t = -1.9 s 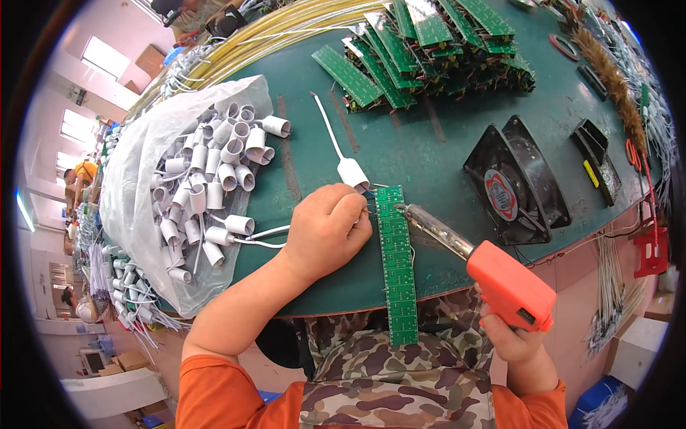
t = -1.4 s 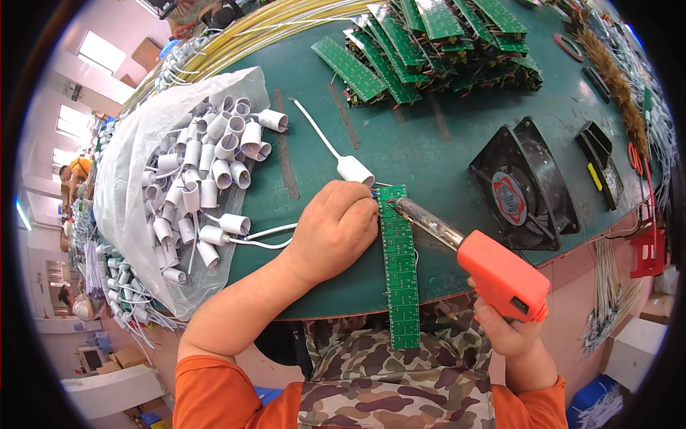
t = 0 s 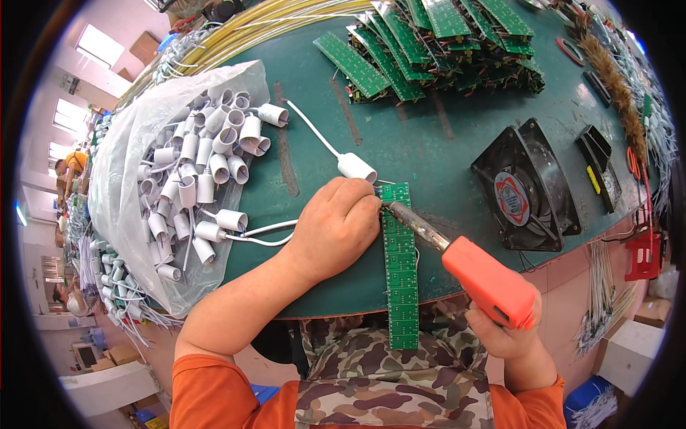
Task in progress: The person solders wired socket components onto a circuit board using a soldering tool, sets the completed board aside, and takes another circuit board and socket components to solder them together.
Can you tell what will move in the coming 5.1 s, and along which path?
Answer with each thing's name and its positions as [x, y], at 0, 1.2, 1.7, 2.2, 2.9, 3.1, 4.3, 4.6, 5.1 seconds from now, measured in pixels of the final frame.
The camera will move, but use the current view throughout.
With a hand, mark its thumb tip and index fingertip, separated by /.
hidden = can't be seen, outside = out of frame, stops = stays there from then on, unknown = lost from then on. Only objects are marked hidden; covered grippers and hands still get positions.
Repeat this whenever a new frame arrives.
orange soldering gun: [485, 277] [501, 280] [496, 278] [486, 276] [482, 277] [507, 278] [534, 290] [542, 288] [556, 275]
white wired lamp socket: hidden hidden hidden hidden hidden hidden [357, 164] [390, 172] [371, 160]
left hand: [368, 213]/[373, 204] [369, 222]/[375, 212] [368, 212]/[368, 208] [367, 213]/[369, 208] [368, 214]/[369, 209] [369, 212]/[371, 207] [350, 211]/[365, 196] [370, 203]/[400, 181] [389, 192]/[390, 156]
right hand: [462, 315]/[478, 267] [473, 323]/[493, 272] [470, 322]/[489, 272] [463, 316]/[480, 268] [462, 318]/[478, 275] [474, 322]/[486, 295] [505, 327]/[517, 300] [512, 325]/[526, 293] [534, 310]/[547, 277]

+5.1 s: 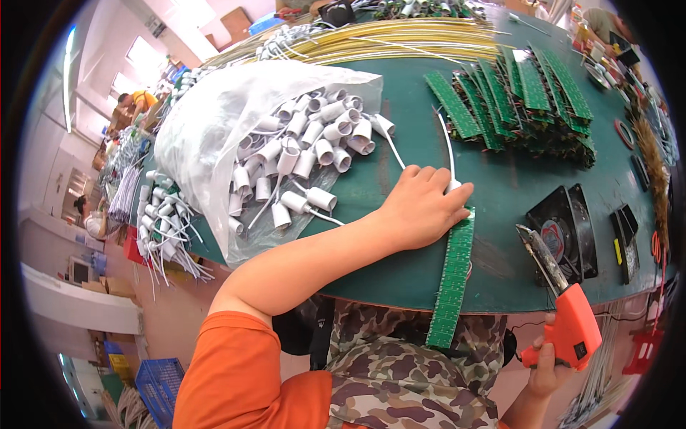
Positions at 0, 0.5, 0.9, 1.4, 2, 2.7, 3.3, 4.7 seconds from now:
orange soldering gun: [571, 320] [571, 321] [565, 326] [547, 326] [525, 316] [519, 312] [530, 311] [523, 314]
white wired lamp socket: [320, 198] [328, 201] [376, 185] [430, 217] [427, 221] [429, 221] [429, 221] hidden
left hand: [460, 218]/[469, 188] [314, 202]/[339, 190] [371, 204]/[384, 192] [435, 236]/[443, 227] [430, 236]/[438, 229] stops
right hand: [547, 346]/[563, 321] [543, 351]/[556, 325] [535, 357]/[548, 330] [514, 357]/[529, 327] [494, 347]/[512, 316] [489, 344]/[513, 306] [497, 343]/[513, 320] [493, 347]/[516, 308]

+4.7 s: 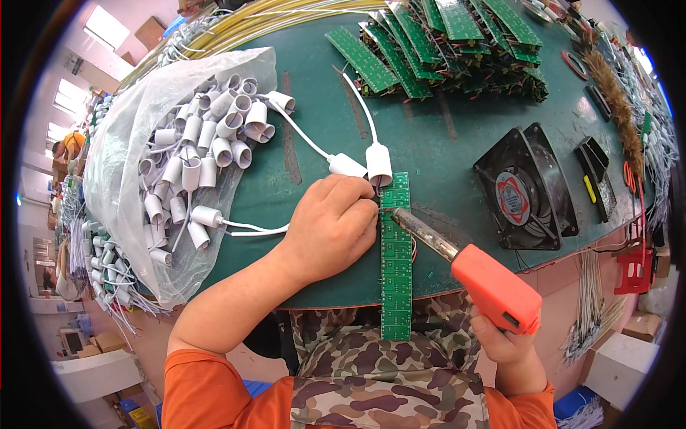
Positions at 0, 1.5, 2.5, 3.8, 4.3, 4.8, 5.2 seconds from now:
orange soldering gun: [491, 283] [513, 288] [518, 295] [489, 286] [504, 281] [492, 284] [502, 290]
right hand: [464, 325]/[481, 279] [486, 326]/[499, 305] [486, 335]/[494, 310] [463, 327]/[479, 281] [471, 325]/[483, 298] [467, 326]/[484, 280] [469, 332]/[488, 289]

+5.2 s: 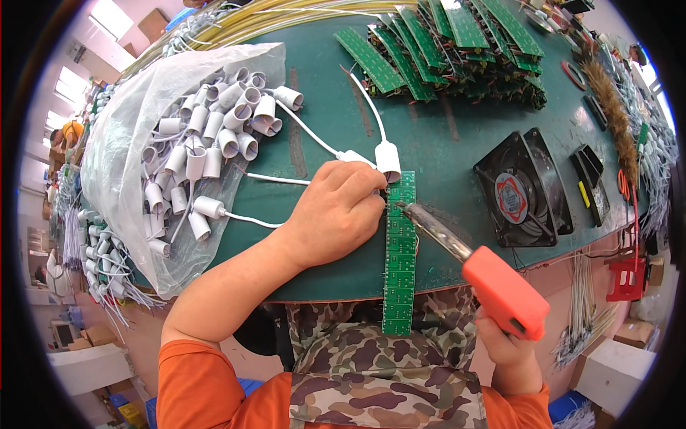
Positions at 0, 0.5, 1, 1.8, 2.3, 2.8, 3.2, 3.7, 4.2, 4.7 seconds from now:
orange soldering gun: [499, 287] [652, 273] [634, 315] [587, 301] [566, 307] [543, 309] [532, 305] [508, 305] [497, 303] [484, 298]
white wired lamp socket: [209, 207] hidden hidden [210, 207] [207, 199] [356, 234] [352, 240] hidden hidden hidden
left hand: [370, 210]/[373, 206] [359, 205]/[366, 204] [379, 210]/[378, 207] [219, 218]/[211, 198] [216, 205]/[201, 189] [347, 243]/[368, 218] [350, 233]/[359, 225] [367, 227]/[377, 221] stops
right hand: [468, 328]/[486, 286] [631, 282]/[642, 259] [613, 319]/[623, 296] [557, 325]/[571, 284] [534, 338]/[550, 295] [507, 345]/[520, 303] [495, 340]/[500, 309] [471, 331]/[475, 319] [464, 333]/[478, 302] [454, 334]/[475, 296]

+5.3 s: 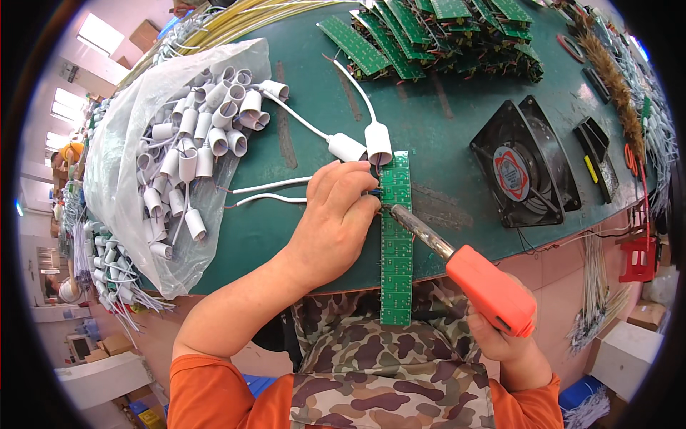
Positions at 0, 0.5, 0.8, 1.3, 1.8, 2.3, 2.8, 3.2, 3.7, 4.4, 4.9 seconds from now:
orange soldering gun: [486, 284] [500, 283] [512, 281] [508, 284] [506, 284] [490, 286] [487, 286] [494, 287] [517, 287] [536, 297] [549, 299]
white wired lamp socket: hidden hidden hidden hidden hidden hidden hidden hidden hidden [353, 208] [386, 174]
right hand: [460, 319]/[483, 273] [471, 320]/[485, 285] [483, 318]/[490, 292] [475, 322]/[492, 284] [472, 324]/[493, 283] [461, 321]/[484, 278] [462, 320]/[484, 276] [467, 321]/[486, 280] [482, 322]/[490, 300] [505, 326]/[514, 300] [516, 330]/[529, 298]

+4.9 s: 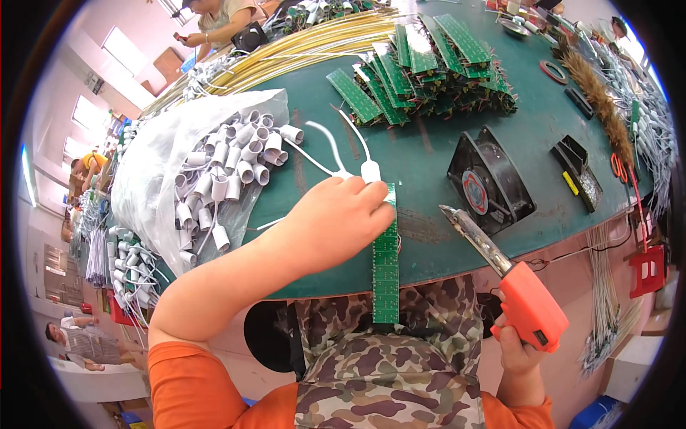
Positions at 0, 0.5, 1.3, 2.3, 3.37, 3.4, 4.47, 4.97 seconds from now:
orange soldering gun: [530, 300] [528, 295] [544, 284] [509, 308] [490, 310] [489, 310] [471, 304] [469, 305]
white wired lamp socket: [375, 198] [358, 221] [374, 204] stops
white wired lamp socket: [221, 237] [221, 237] [225, 239] [316, 231] [355, 233] stops
left hand: [358, 224]/[373, 213] [345, 221]/[365, 202] [220, 245]/[229, 231] [323, 239]/[329, 223] [361, 246]/[368, 239] stops
right hand: [499, 331]/[510, 302] [500, 325]/[510, 298] [525, 312]/[532, 282] [477, 336]/[480, 324] [462, 340]/[468, 315] [461, 340]/[468, 314] [447, 335]/[462, 298] [447, 334]/[463, 294]

